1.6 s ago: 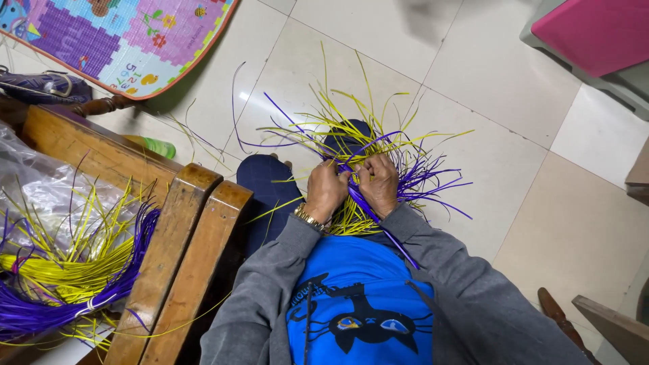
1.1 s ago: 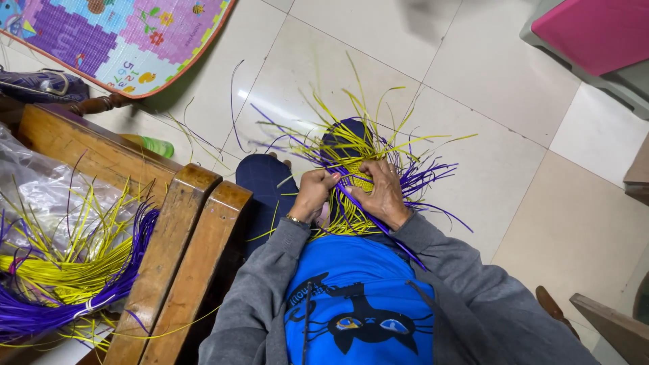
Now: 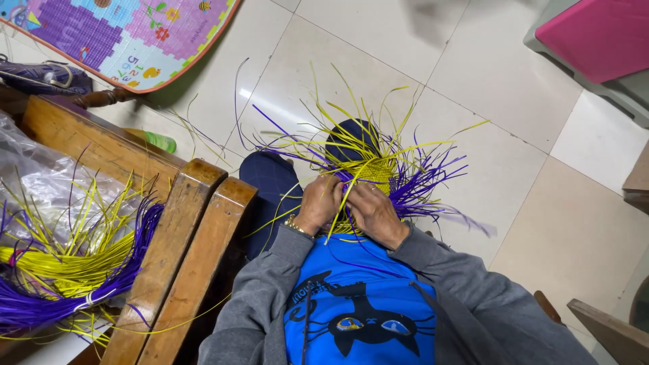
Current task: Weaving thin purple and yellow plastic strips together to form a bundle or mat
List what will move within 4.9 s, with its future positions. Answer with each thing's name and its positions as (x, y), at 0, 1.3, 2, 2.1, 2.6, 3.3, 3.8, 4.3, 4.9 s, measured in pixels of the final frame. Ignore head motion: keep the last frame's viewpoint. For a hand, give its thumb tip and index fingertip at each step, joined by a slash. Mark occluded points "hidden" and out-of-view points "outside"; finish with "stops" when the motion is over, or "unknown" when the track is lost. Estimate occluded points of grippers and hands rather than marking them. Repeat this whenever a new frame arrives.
left hand: (341, 184)/(339, 185) (349, 187)/(352, 196) (342, 191)/(344, 191) (341, 190)/(343, 188) (343, 190)/(342, 186) (346, 190)/(346, 194) stops
right hand: (349, 202)/(346, 201) (367, 201)/(361, 204) (358, 174)/(348, 180) (352, 185)/(346, 183) (348, 186)/(344, 182) (344, 227)/(343, 226) (361, 200)/(359, 201) (361, 200)/(360, 203) (360, 201)/(356, 198)

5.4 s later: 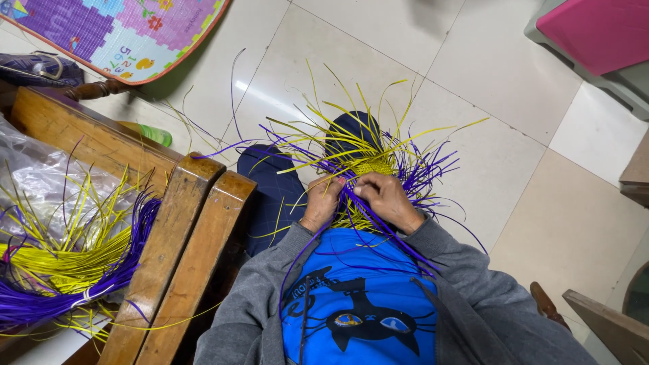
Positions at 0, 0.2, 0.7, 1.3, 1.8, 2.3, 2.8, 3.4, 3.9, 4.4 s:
right hand: (359, 191)/(357, 189) (371, 172)/(367, 174) (370, 175)/(367, 176) (362, 194)/(360, 199) (362, 192)/(358, 199) (363, 190)/(358, 196) (346, 191)/(346, 197) (349, 187)/(348, 183) (349, 227)/(355, 227) (364, 200)/(368, 204)

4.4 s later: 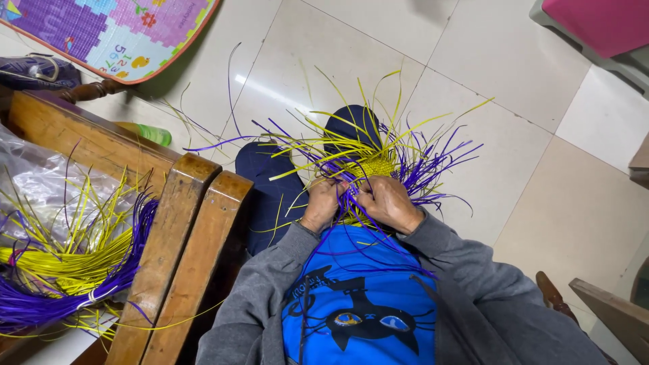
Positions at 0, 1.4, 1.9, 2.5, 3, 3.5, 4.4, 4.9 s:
right hand: (363, 195)/(367, 199) (348, 177)/(345, 176) (347, 182)/(346, 180) (351, 199)/(348, 200) (349, 175)/(346, 177) (351, 184)/(349, 182) (365, 196)/(370, 195) (353, 183)/(350, 192)

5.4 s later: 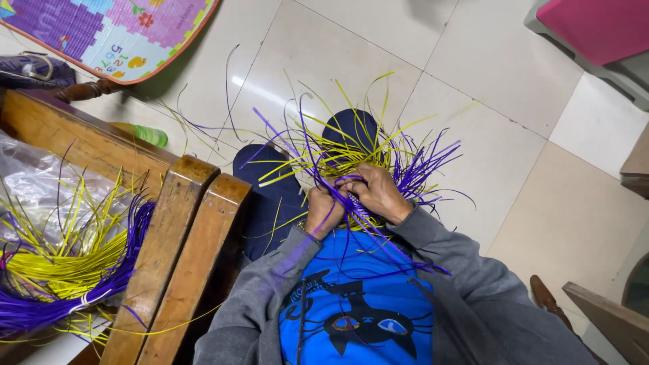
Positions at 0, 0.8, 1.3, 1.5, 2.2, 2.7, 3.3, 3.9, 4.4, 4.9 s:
right hand: (349, 184)/(347, 186) (346, 190)/(347, 181) (343, 225)/(347, 224) (360, 199)/(360, 193) (362, 190)/(366, 189) (343, 192)/(341, 194) (345, 188)/(341, 185) (346, 224)/(356, 225) (363, 198)/(369, 205) (346, 214)/(344, 212)

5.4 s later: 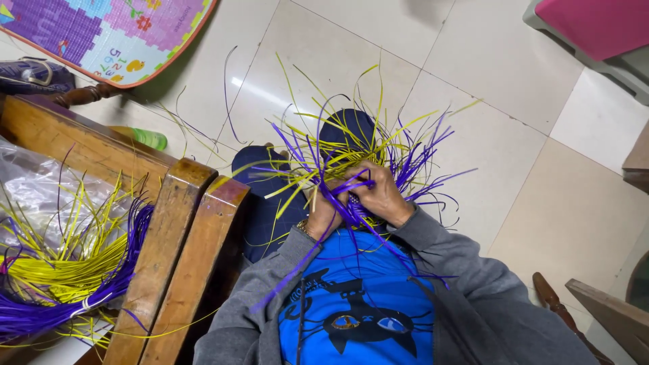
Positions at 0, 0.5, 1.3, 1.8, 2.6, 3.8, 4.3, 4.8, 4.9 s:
purple and yellow woven strip piece: (358, 179) (358, 175) (378, 170) (375, 172) (369, 175) (377, 173) (371, 175) (365, 180) (364, 181)
left hand: (348, 188)/(349, 188) (340, 179)/(346, 185) (371, 172)/(375, 175) (359, 172)/(360, 175) (359, 172)/(355, 164) (361, 179)/(348, 165) (351, 181)/(349, 183) (341, 178)/(343, 187) (342, 180)/(344, 186)
right hand: (347, 182)/(345, 181) (342, 226)/(335, 196) (517, 155)/(532, 107) (590, 206)/(632, 182) (365, 169)/(357, 166) (333, 258)/(324, 245) (372, 200)/(366, 194) (372, 185)/(363, 172) (368, 186)/(357, 173)

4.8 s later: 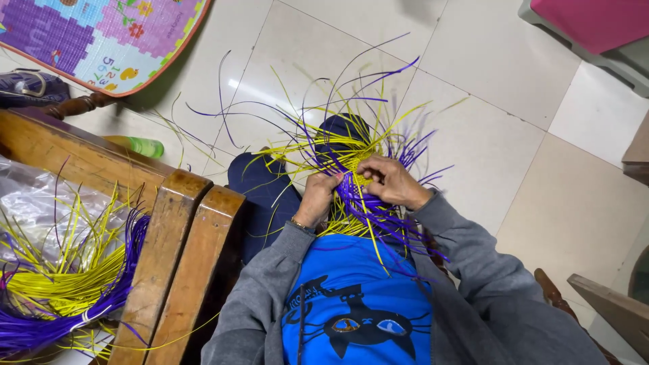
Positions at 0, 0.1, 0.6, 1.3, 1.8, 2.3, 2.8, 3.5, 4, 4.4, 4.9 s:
left hand: (335, 179)/(338, 188) (337, 180)/(339, 187) (338, 178)/(346, 177) (339, 180)/(343, 180) (338, 180)/(344, 179) (340, 180)/(346, 178) (345, 180)/(347, 182) (340, 178)/(346, 179) (341, 183)/(341, 188) (339, 184)/(347, 177) (341, 184)/(347, 186)
right hand: (366, 185)/(356, 172) (362, 186)/(350, 174) (377, 159)/(371, 153) (344, 173)/(344, 172) (343, 176)/(345, 174) (348, 185)/(348, 185) (348, 182)/(346, 179) (384, 197)/(357, 182) (349, 177)/(344, 180) (345, 179)/(342, 176) (353, 190)/(342, 188)

